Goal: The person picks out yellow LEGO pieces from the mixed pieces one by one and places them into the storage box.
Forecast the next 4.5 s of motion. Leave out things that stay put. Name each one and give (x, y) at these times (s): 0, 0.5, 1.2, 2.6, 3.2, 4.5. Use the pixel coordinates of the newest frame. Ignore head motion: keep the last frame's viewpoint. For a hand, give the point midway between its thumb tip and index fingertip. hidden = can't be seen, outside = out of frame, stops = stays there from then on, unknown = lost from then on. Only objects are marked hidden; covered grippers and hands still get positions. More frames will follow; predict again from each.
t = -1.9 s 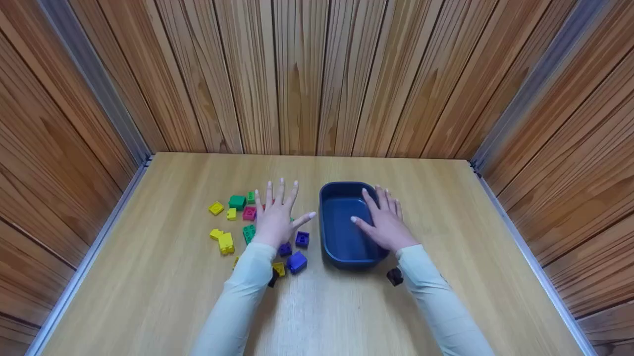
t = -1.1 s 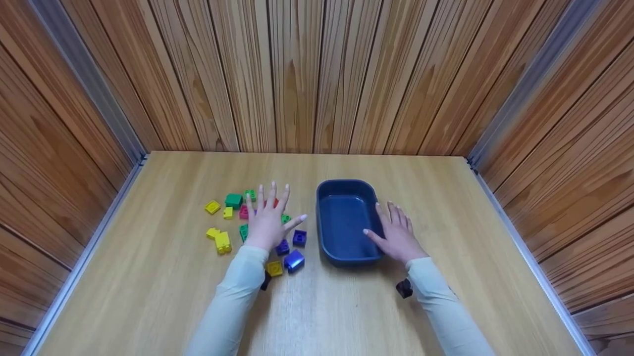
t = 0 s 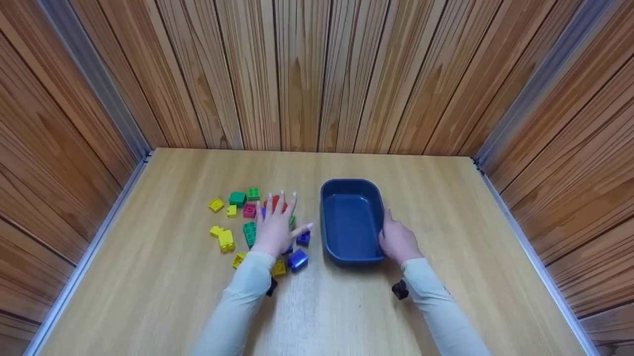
left hand: (309, 209) (301, 210) (276, 211) (231, 194) unknown

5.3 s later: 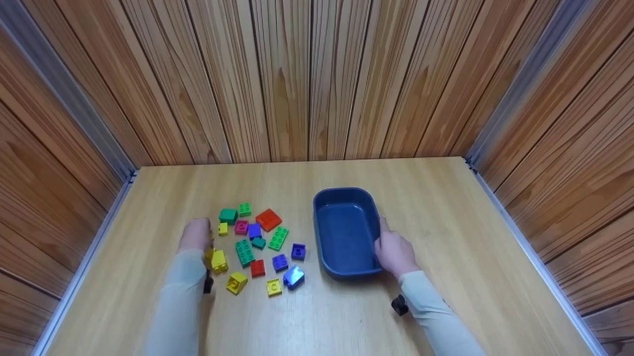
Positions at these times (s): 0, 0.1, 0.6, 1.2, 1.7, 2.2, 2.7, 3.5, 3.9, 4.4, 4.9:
flat square yellow LEGO piece: hidden hidden hidden hidden (230, 213) (244, 212) (265, 212) (292, 209) (307, 207) (334, 206) (352, 210)
left hand: (218, 237) (218, 237) (217, 236) (225, 226) (240, 216) (258, 217) (276, 214) (303, 215) (317, 211) (343, 210) (361, 214)

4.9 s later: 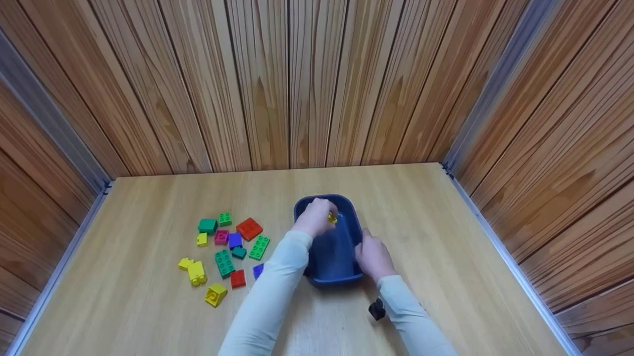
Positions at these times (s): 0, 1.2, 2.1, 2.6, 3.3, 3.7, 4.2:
flat square yellow LEGO piece: (332, 218) hidden (326, 248) stops
left hand: (341, 221) (337, 244) (343, 242) (345, 228) (322, 218) (300, 215) (252, 219)

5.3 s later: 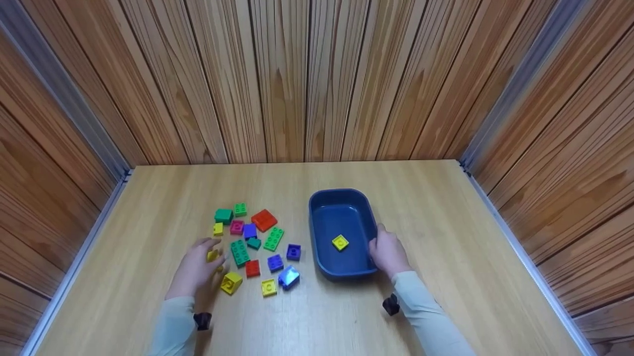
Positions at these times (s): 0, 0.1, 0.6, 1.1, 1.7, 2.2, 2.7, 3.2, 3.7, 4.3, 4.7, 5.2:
large yellow LEGO brick: (212, 256) (212, 256) (212, 256) (215, 261) (219, 259) (224, 257) (251, 241) (301, 233) (329, 235) (348, 240) (357, 250) (357, 255)
left hand: (228, 249) (228, 252) (225, 259) (224, 259) (225, 257) (232, 254) (260, 240) (311, 232) (339, 235) (357, 239) (364, 252) (365, 255)

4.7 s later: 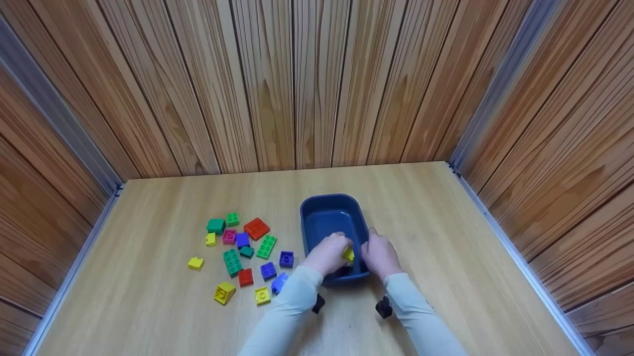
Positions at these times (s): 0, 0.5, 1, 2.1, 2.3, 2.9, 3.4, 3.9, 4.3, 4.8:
left hand: (356, 255) (357, 259) (358, 259) (340, 242) (331, 239) (305, 233) (285, 238) (262, 242) (240, 244) (216, 256)

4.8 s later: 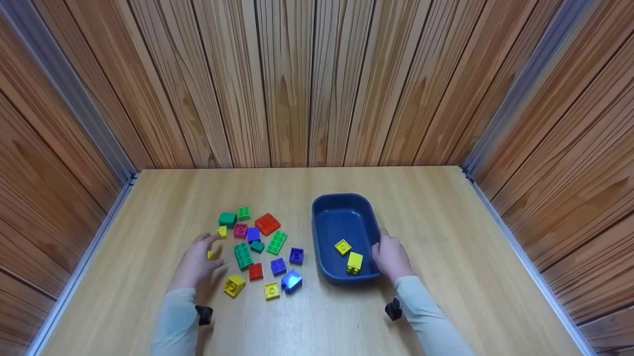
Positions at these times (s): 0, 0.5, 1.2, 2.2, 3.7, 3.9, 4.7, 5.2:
small narrow yellow LEGO brick: (209, 254) (209, 254) (211, 255) (215, 255) (242, 238) (248, 237) (272, 233) (286, 231)
left hand: (228, 249) (219, 254) (216, 257) (220, 255) (254, 239) (260, 237) (283, 235) (296, 233)

